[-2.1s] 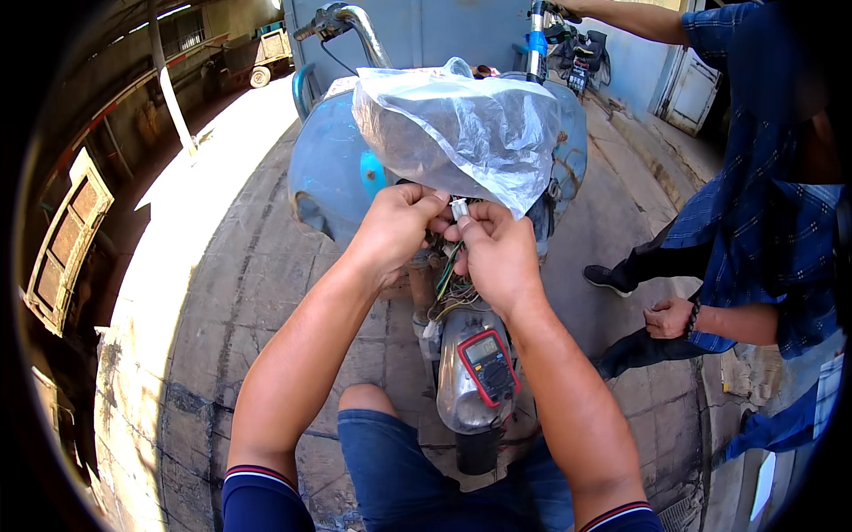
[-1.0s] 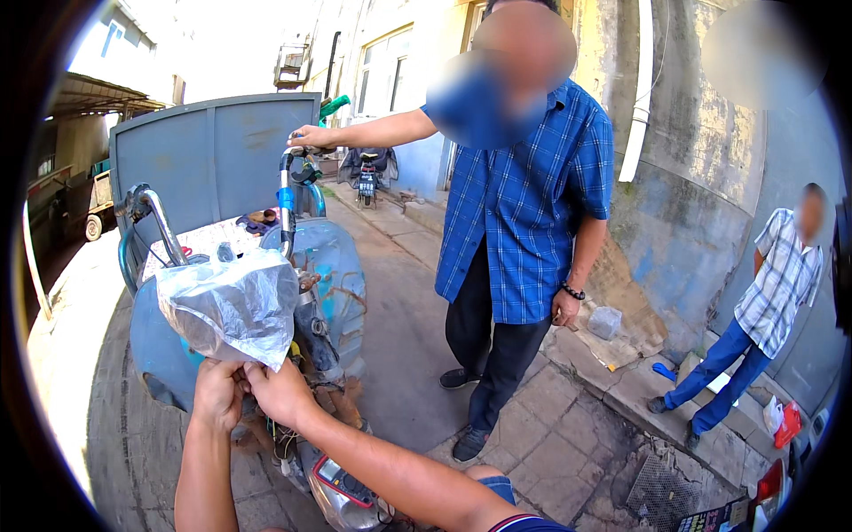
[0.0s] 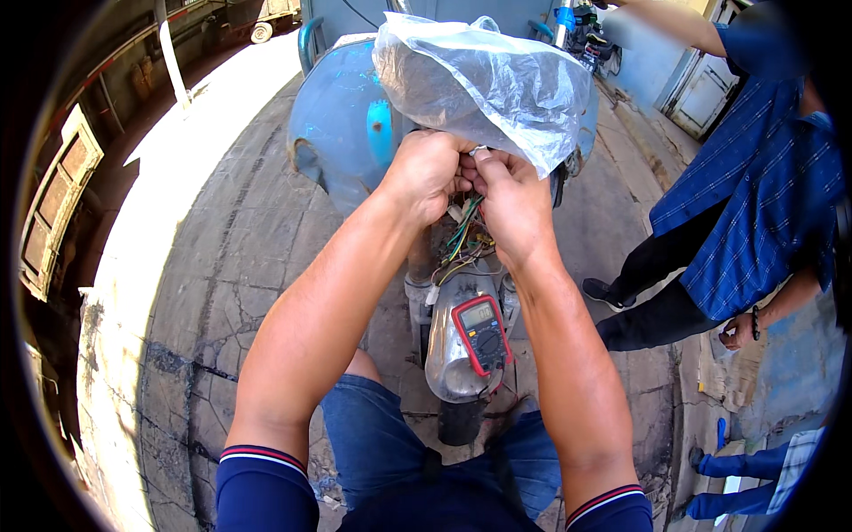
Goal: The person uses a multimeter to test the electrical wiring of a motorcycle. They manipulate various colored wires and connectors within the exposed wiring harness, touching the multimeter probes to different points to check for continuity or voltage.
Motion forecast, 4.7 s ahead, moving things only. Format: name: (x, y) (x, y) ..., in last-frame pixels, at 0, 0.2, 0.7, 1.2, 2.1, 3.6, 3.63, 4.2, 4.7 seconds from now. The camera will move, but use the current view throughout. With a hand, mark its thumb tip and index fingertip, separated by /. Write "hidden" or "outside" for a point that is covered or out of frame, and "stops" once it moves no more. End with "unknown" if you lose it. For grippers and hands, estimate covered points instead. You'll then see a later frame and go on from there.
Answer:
small white wire plug: hidden hidden hidden (447, 146) (434, 146) (447, 151) (447, 151) (466, 158) (471, 164)
translucent white wire socket: (479, 153) (481, 147) (487, 178) (478, 223) (474, 212) stops
white connector with yellow and brown wires: hidden hidden hidden hidden (423, 281) (550, 209) (549, 208) (501, 194) (488, 187)
left hand: (473, 142)/(485, 147) (471, 138)/(488, 142) (459, 130)/(476, 127) (436, 143)/(448, 140) (434, 150)/(433, 135) (443, 152)/(444, 141) (444, 154)/(445, 142) (465, 160)/(463, 149) (471, 172)/(467, 155)
right hand: (481, 145)/(468, 153) (483, 141)/(473, 149) (483, 181)/(485, 179) (473, 240)/(474, 223) (427, 327)/(434, 302) (547, 216)/(543, 206) (546, 217)/(542, 206) (507, 205)/(503, 190) (497, 206)/(495, 187)

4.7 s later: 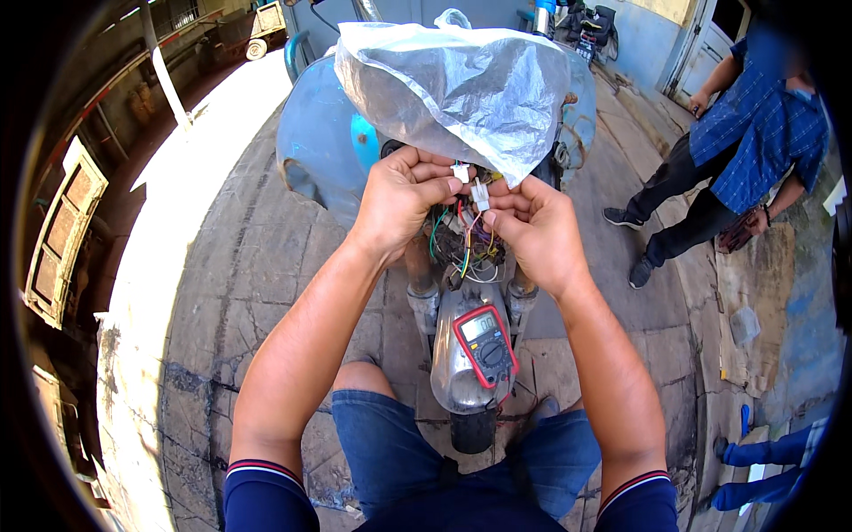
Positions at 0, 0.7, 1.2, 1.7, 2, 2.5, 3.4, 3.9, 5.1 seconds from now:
small white wire plug: (461, 172) (466, 171) (464, 172) (462, 171) (451, 170) (448, 170) (438, 180) stops
white connector with yellow and brown wires: (479, 196) (475, 192) (473, 192) (470, 191) (461, 190) (459, 190) (527, 329) (519, 334) (563, 317)
thin black wire: hidden hidden hidden hidden (509, 213) (511, 225) (542, 348) (540, 348) (582, 332)
left hand: (459, 183)/(454, 163) (466, 184)/(460, 162) (466, 184)/(455, 165) (462, 184)/(455, 163) (450, 179)/(441, 160) (446, 178)/(438, 160) (397, 194)/(401, 183) (446, 276)/(443, 260) (451, 198)/(445, 184)
right hand: (491, 216)/(487, 196) (491, 212)/(483, 187) (502, 220)/(497, 192) (503, 218)/(503, 203) (523, 220)/(519, 213) (529, 233)/(521, 234) (560, 357)/(554, 345) (558, 358)/(554, 343) (598, 334)/(597, 325)

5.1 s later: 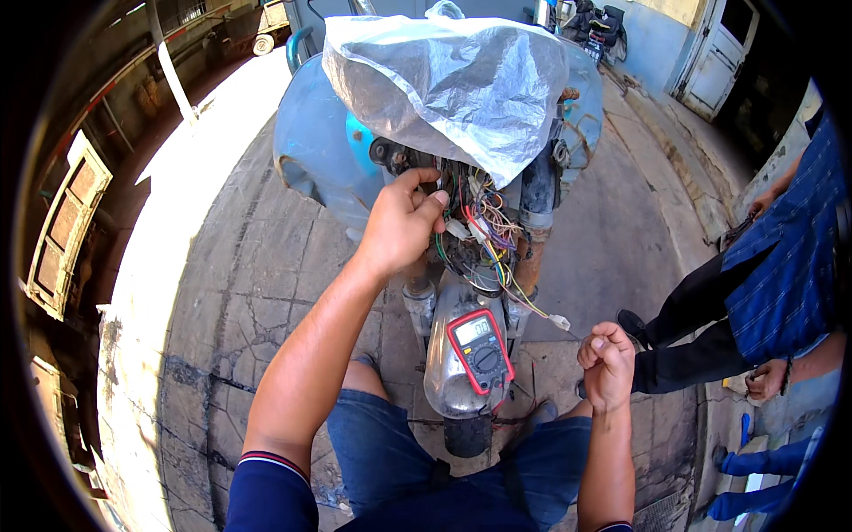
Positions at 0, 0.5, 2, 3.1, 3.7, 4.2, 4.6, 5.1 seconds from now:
white connector with yellow and brown wires: (560, 322) (555, 315) (610, 279) (605, 293) (594, 293) (564, 304) (533, 315) (484, 331)
white connector with green and white wires: hidden hidden (445, 211) (445, 211) (374, 272) (378, 277) (354, 279) (349, 284)
thin black wire: (579, 338) (579, 329) (549, 304) (549, 304) (549, 304) hidden hidden hidden
left hand: (445, 196)/(439, 182) (453, 303)/(451, 296) (458, 268)/(455, 248) (431, 221)/(442, 226) (387, 271)/(400, 273) (389, 280)/(405, 278) (375, 283)/(385, 283) (363, 286)/(372, 286)
right hand: (596, 340)/(595, 331) (601, 329)/(597, 321) (625, 267)/(619, 262) (609, 283)/(604, 278) (595, 284)/(591, 277) (460, 350)/(462, 315) (502, 305)/(526, 252) (533, 376)/(535, 375)

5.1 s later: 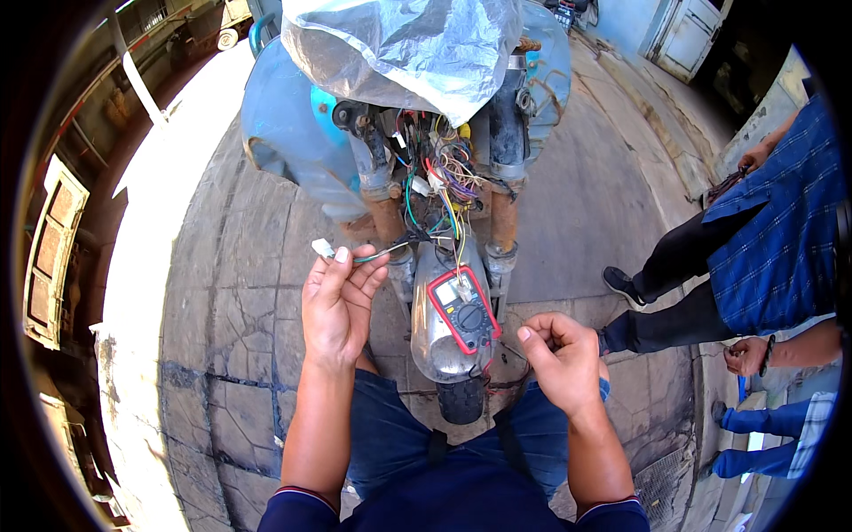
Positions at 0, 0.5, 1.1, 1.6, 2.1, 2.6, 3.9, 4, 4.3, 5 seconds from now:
white connector with green and white wires: (324, 249) (311, 247) (292, 227) (267, 202) (276, 193) (263, 199) (285, 215) (284, 215) (293, 224) hidden
red wire with green sleeve: hidden hidden hidden hidden hidden (473, 186) (473, 186) (473, 186) (505, 177) (498, 207)
left hand: (340, 252)/(349, 251) (320, 246)/(330, 245) (298, 224)/(307, 226) (271, 202)/(279, 203) (280, 196)/(289, 199) (262, 202)/(270, 200) (287, 219)/(298, 221) (287, 219)/(298, 221) (298, 228)/(306, 230) (349, 235)/(354, 231)
right hand: (521, 332)/(523, 330) (491, 292)/(500, 270) (417, 354)/(419, 334) (479, 248)/(479, 238) (485, 149)/(483, 154) (449, 255)/(451, 213) (424, 249)/(425, 225) (432, 249)/(433, 231) (507, 242)/(506, 233) (489, 290)/(479, 276)

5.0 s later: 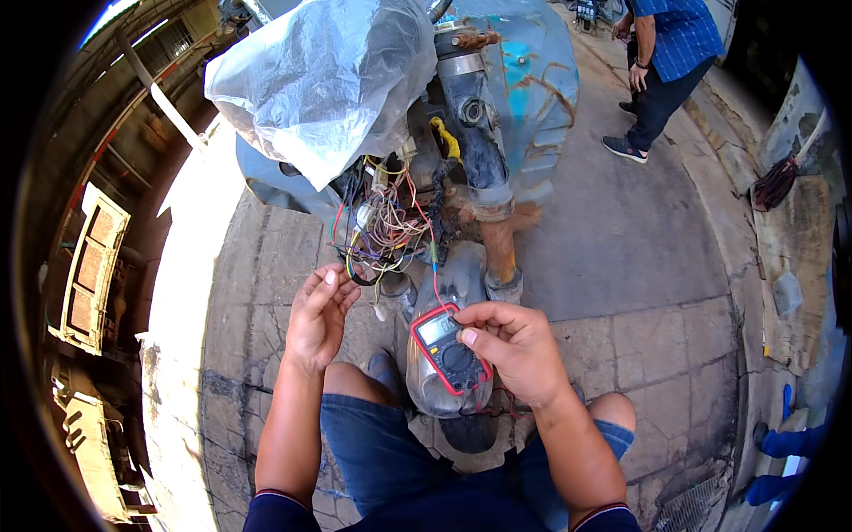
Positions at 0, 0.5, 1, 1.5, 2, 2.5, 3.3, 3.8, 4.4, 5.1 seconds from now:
white connector with yellow and brown wires: (381, 311) (376, 327) (339, 315) (356, 328) hidden hidden hidden hidden hidden (372, 311)
red wire with green sleeve: (434, 255) (436, 242) (425, 234) (454, 216) (441, 230) hidden hidden (421, 231) (421, 236) (421, 242)
left hand: (330, 274)/(340, 268) (367, 277)/(372, 269) (328, 260)/(341, 264) (347, 273)/(353, 271) (359, 283)/(349, 267) (445, 229)/(436, 210) (456, 267)/(454, 228) (423, 280)/(421, 255) (436, 216)/(429, 201) (385, 187)/(386, 171)
right hand: (468, 334)/(457, 317) (456, 331)/(445, 313) (433, 325)/(426, 301) (497, 287)/(476, 273) (475, 301)/(460, 294) (449, 313)/(437, 302) (454, 312)/(448, 307) (449, 315)/(436, 303) (438, 321)/(425, 309) (446, 322)/(431, 313)

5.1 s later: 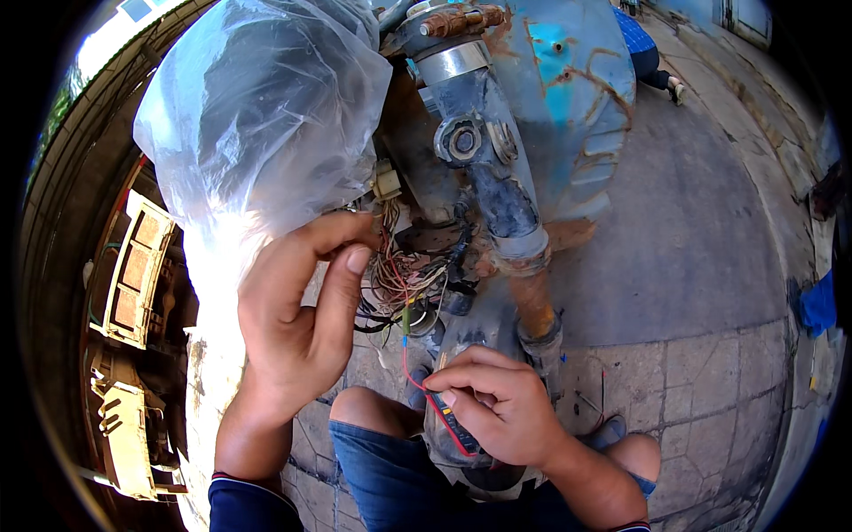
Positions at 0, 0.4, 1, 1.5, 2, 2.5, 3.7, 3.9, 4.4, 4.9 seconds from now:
red wire with green sleeve: (406, 323) (433, 323) (485, 310) (499, 301) (455, 318) (465, 337) (517, 269) (509, 271) (492, 271) (423, 289)
left hand: (357, 251)/(358, 229) (324, 264)/(312, 245) (179, 74)/(200, 40) (277, 45)/(301, 20) (205, 27)/outside (358, 356)/(342, 345) (414, 350)/(407, 334) (424, 292)/(424, 271) (390, 273)/(382, 271) (356, 256)/(349, 259)
right hand: (452, 394)/(435, 384) (478, 400)/(463, 391) (546, 394)/(533, 379) (570, 386)/(556, 371) (514, 401)/(498, 393) (515, 439)/(500, 428) (610, 345)/(607, 317) (607, 346)/(604, 319) (594, 353)/(589, 325) (474, 376)/(465, 361)

